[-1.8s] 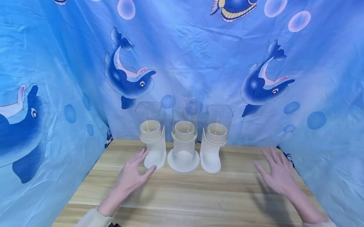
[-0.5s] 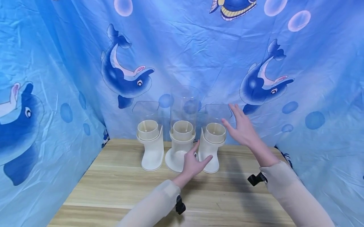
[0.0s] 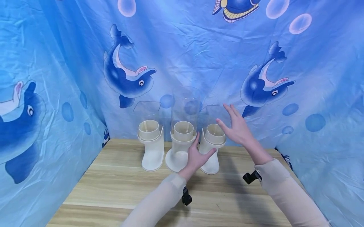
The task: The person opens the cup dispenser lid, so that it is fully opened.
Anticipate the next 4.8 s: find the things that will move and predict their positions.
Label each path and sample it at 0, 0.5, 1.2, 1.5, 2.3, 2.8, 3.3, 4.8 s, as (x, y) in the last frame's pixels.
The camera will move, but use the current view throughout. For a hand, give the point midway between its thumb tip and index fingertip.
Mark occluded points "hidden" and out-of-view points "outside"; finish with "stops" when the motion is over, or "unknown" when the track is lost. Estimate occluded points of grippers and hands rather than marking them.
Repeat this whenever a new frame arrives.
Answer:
white cup dispenser stand with oval foot: (212, 148) (212, 149) (214, 150) (216, 152) (212, 170) (208, 181) stops
clear D-shaped dispenser lid: (217, 121) (217, 121) (220, 122) (223, 123) (221, 138) (217, 149) (214, 151) (212, 149)
left hand: (203, 141) (208, 137) (212, 138) (214, 140) (208, 156) (202, 165) (197, 166) (192, 155)
right hand: (218, 112) (217, 114) (220, 117) (225, 118) (223, 134) (218, 145) (214, 149) (223, 140)

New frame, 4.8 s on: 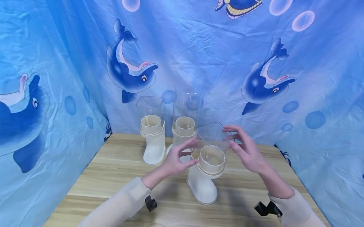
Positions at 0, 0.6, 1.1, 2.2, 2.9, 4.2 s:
left hand: (194, 150) (194, 153) (195, 154) (198, 155) (197, 155) (200, 161)
right hand: (225, 135) (227, 135) (229, 133) (228, 131) (226, 132) (199, 136)

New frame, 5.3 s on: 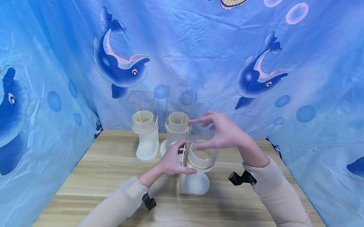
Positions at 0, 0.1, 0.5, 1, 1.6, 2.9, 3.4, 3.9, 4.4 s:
clear D-shaped dispenser lid: (205, 139) (204, 140) (206, 138) (206, 139) (207, 139) (219, 127) (241, 120) (247, 126) (242, 133)
right hand: (189, 136) (188, 136) (194, 135) (202, 137) (204, 138) (221, 120) (244, 110) (243, 116) (237, 126)

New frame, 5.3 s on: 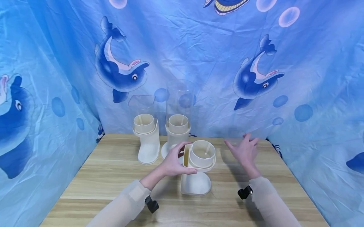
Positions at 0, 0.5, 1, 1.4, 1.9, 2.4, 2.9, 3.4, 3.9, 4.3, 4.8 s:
white cup dispenser stand with oval foot: (199, 168) (200, 168) (200, 169) (200, 169) (201, 169) (202, 169) (203, 168) (210, 153) (210, 144) stops
left hand: (192, 158) (188, 160) (186, 160) (185, 155) (185, 150) (204, 149) (207, 149) (214, 134) (215, 125) (215, 123) (202, 113)
right hand: (233, 139) (233, 138) (232, 140) (232, 140) (232, 140) (232, 140) (232, 140) (231, 140) (231, 140) (231, 140) (235, 122)

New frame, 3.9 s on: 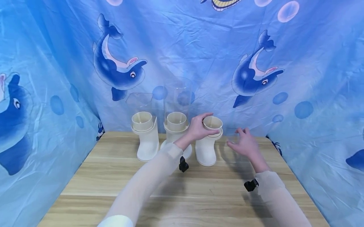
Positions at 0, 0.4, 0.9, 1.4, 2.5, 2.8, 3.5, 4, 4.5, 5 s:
round-based cup dispenser with clear cylindrical lid: (176, 121) (176, 121) (176, 121) (176, 121) (176, 121) (177, 121) (185, 135) (190, 146) (192, 152) (191, 154)
left hand: (213, 122) (213, 121) (198, 111) (168, 111) (170, 116) (171, 116) (176, 129) (179, 141) (181, 148) (180, 152)
right hand: (230, 138) (230, 137) (233, 119) (201, 89) (174, 91) (176, 90) (189, 101) (196, 114) (198, 121) (197, 126)

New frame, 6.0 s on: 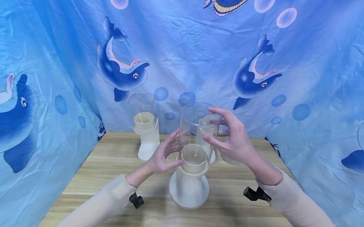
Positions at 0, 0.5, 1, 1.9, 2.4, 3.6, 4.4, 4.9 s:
left hand: (178, 145) (177, 145) (180, 145) (180, 149) (182, 150) (183, 154) (190, 155) (191, 155)
right hand: (203, 123) (209, 119) (212, 118) (214, 114) (217, 116) (219, 117) (202, 121) (202, 121)

